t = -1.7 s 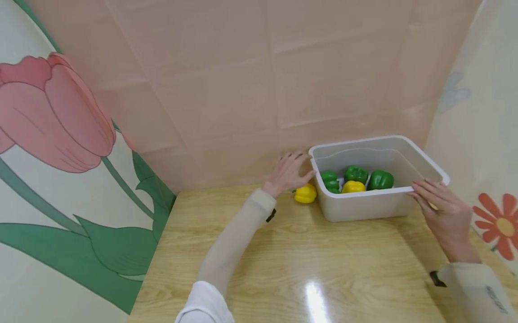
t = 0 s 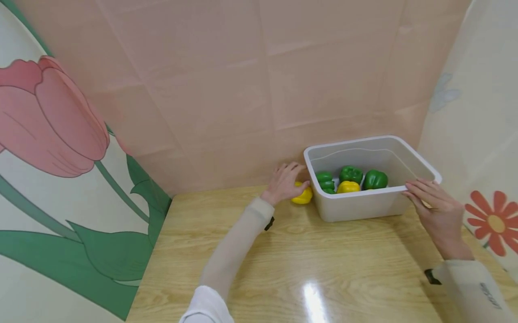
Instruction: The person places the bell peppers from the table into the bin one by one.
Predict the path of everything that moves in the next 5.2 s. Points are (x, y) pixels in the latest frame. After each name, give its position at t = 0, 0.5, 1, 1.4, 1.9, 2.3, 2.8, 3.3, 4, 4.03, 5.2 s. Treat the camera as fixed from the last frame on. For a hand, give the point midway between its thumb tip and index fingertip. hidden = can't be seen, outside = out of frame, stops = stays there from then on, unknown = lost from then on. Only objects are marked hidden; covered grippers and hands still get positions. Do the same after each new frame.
left hand: (317, 175) (318, 177) (318, 182) (318, 184) (319, 186) (319, 187) (319, 191) (318, 193) (316, 198) (316, 198) (319, 203)

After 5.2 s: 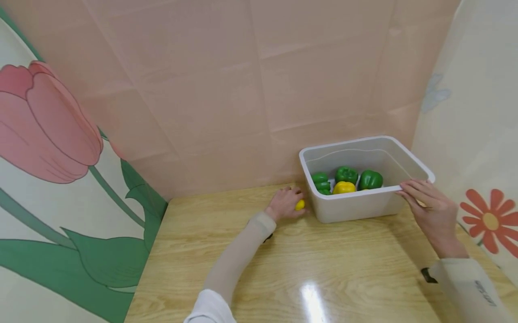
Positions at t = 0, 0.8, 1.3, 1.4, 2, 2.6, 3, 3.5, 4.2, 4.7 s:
yellow bell pepper: (297, 204) (294, 199) (292, 196) (292, 196) (292, 193) (291, 189) (288, 184) (286, 180) (285, 174) (288, 170)
left hand: (315, 204) (312, 197) (311, 195) (311, 195) (312, 192) (312, 189) (309, 185) (307, 180) (306, 174) (309, 170)

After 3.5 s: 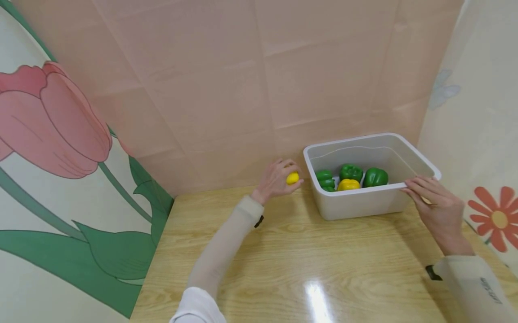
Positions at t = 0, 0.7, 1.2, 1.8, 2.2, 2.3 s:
yellow bell pepper: (290, 178) (289, 171) (292, 167) (299, 164) (303, 160) (304, 160)
left hand: (311, 178) (310, 171) (313, 168) (320, 163) (324, 160) (325, 159)

